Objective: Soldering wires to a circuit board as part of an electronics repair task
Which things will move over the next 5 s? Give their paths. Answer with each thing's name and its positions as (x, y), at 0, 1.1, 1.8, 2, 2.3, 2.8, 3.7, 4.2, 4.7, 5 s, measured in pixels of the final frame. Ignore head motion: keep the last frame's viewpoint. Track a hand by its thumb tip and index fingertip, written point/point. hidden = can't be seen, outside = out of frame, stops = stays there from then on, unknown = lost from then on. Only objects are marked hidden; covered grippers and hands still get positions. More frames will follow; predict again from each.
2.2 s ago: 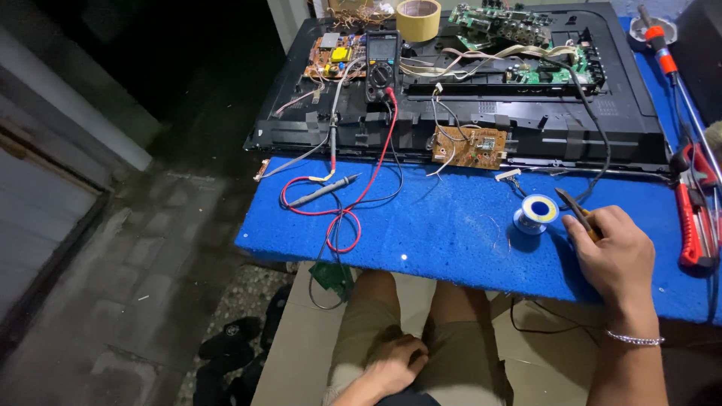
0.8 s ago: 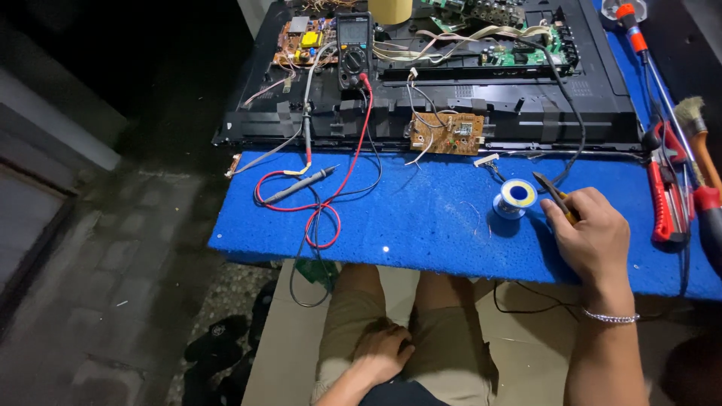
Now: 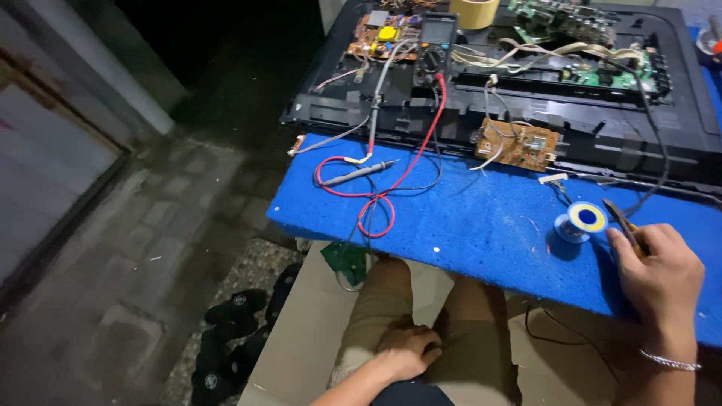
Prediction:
yellow-handled wire cutters: (624, 226) (527, 179) (506, 180) (508, 179) (506, 180) (499, 174) (499, 175) (526, 171) stops
left hand: (441, 348)/(441, 346) (484, 171)/(488, 167) (486, 163)/(488, 154) (488, 165)/(490, 156) (488, 166)/(490, 158) (482, 162)/(486, 155) (475, 158)/(480, 153) (442, 135)/(440, 131) (115, 63)/(114, 64) (93, 81)/(83, 74)
right hand: (613, 232)/(630, 250) (522, 185)/(511, 200) (499, 190)/(501, 214) (502, 189)/(501, 213) (501, 189)/(498, 212) (498, 176)/(505, 203) (497, 180)/(499, 209) (529, 177)/(516, 205) (524, 179)/(518, 210) (529, 177)/(520, 210)

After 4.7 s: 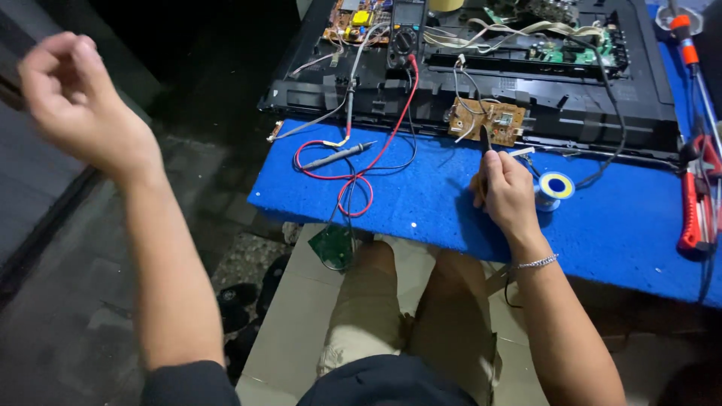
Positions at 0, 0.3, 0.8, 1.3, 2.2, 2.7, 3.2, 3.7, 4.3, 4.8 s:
yellow-handled wire cutters: (486, 147) (491, 148) (492, 151) (532, 142) (587, 160) (576, 156) (561, 156) (495, 151) (468, 157) (470, 156)
left hand: (74, 44)/(73, 44) (50, 57)/(38, 51) (266, 41)/outside (465, 149)/(456, 147) (502, 180)/(493, 178) (501, 156)/(493, 158) (550, 69)/(545, 47) (464, 142)/(455, 139) (448, 133)/(449, 133) (452, 134)/(453, 134)
right hand: (489, 153)/(484, 183) (493, 151)/(486, 182) (490, 152)/(485, 183) (533, 148)/(511, 161) (598, 169)/(564, 175) (589, 161)/(558, 170) (568, 160)/(541, 173) (489, 157)/(484, 172) (466, 165)/(476, 184) (467, 163)/(476, 182)

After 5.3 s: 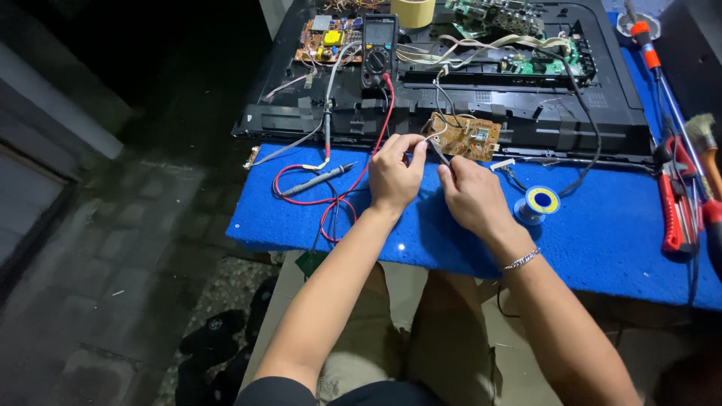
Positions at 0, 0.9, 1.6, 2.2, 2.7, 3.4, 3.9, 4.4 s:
small brown circuit board: (465, 136) (464, 136) (466, 136) (464, 136) (465, 138) (466, 138) (459, 148) (455, 149)

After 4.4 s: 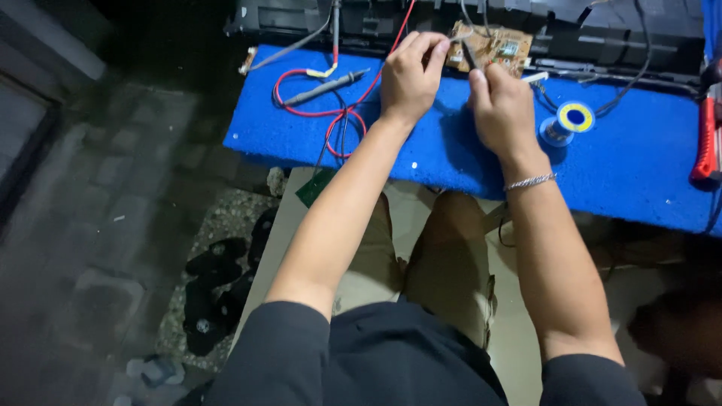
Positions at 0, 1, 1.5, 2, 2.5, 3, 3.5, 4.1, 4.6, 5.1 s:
yellow-handled wire cutters: (473, 64) (466, 64) (466, 64) (467, 66) (467, 67) (468, 67) (466, 67) (482, 53) (512, 8) outside
small brown circuit board: (490, 50) (492, 50) (494, 49) (495, 48) (497, 47) (496, 46) (494, 46) (488, 47) (487, 48) (505, 41)
short white wire: (463, 36) (462, 28) (464, 28) (467, 28) (468, 27) (469, 29) (466, 29) (457, 33) (480, 10) (505, 5)
left hand: (443, 42)/(446, 44) (440, 36)/(443, 37) (446, 37)/(450, 36) (451, 38)/(455, 34) (455, 40)/(462, 36) (455, 40)/(460, 38) (449, 35)/(455, 35) (441, 28)/(444, 31) outside (499, 14)/(505, 2)
right hand: (475, 72)/(479, 97) (466, 83)/(471, 98) (464, 82)/(476, 98) (462, 82)/(473, 95) (464, 81)/(474, 95) (467, 82)/(476, 95) (466, 79)/(470, 95) (475, 67)/(467, 92) (506, 18)/(506, 37) outside/(523, 4)

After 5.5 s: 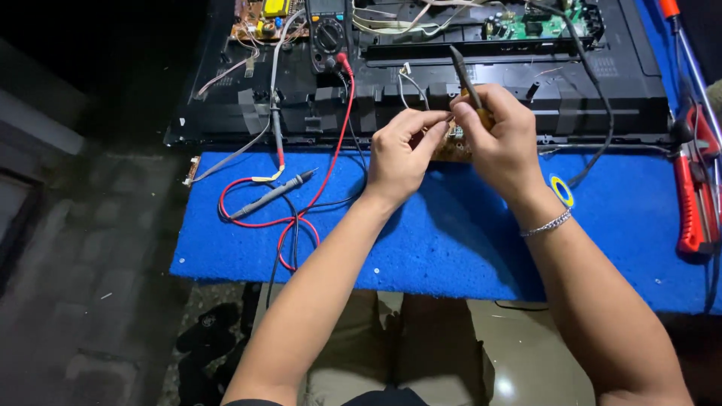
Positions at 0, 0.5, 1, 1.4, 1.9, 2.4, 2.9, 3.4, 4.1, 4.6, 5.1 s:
yellow-handled wire cutters: (473, 95) (472, 92) (454, 117) (445, 123) (443, 124) (442, 126) (439, 123) stops
small brown circuit board: (453, 141) (450, 140) (437, 137) (437, 138) (437, 137) (438, 139) (436, 136) (437, 137) stops
short white wire: (451, 117) (448, 118) (413, 99) (416, 99) (412, 98) (414, 99) (408, 99) (410, 97) (415, 98) (412, 96) (406, 101)
left hand: (445, 122)/(449, 115) (444, 122)/(445, 113) (415, 106)/(411, 100) (413, 109)/(411, 106) (404, 110)/(406, 109) (408, 109)/(410, 111) (400, 101)/(405, 99) (404, 104)/(406, 101) (407, 108)/(412, 106) (405, 106)/(409, 104) (395, 101)/(404, 100)
right hand: (460, 100)/(456, 104) (462, 100)/(455, 110) (451, 123)/(456, 125) (442, 131)/(451, 131) (444, 132)/(457, 139) (442, 132)/(460, 146) (433, 132)/(452, 137) (435, 130)/(450, 135) (435, 132)/(457, 142) (434, 133)/(454, 142) (438, 128)/(456, 136)

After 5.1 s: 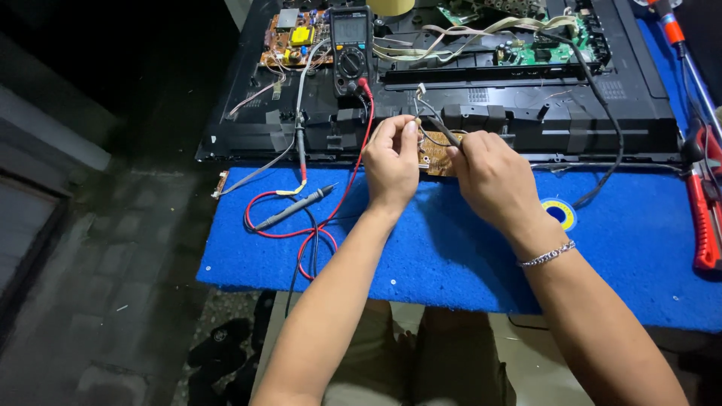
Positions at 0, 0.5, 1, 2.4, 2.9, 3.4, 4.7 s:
yellow-handled wire cutters: (453, 140) (450, 142) (451, 143) (503, 111) (483, 128) (460, 142) (455, 144)
small brown circuit board: (453, 155) (452, 156) (452, 156) (471, 161) (461, 165) (455, 165) (451, 163)
short white wire: (420, 123) (423, 123) (426, 122) (445, 131) (435, 119) (429, 122) (429, 116)
left hand: (409, 123)/(418, 123) (414, 123)/(421, 123) (418, 127)/(425, 128) (439, 133)/(443, 131) (435, 126)/(431, 123) (428, 128)/(422, 128) (428, 125)/(424, 122)
right hand: (449, 148)/(466, 156) (448, 150)/(464, 154) (448, 150)/(467, 156) (501, 118)/(504, 138) (475, 132)/(481, 144) (456, 149)/(463, 148) (450, 153)/(458, 165)

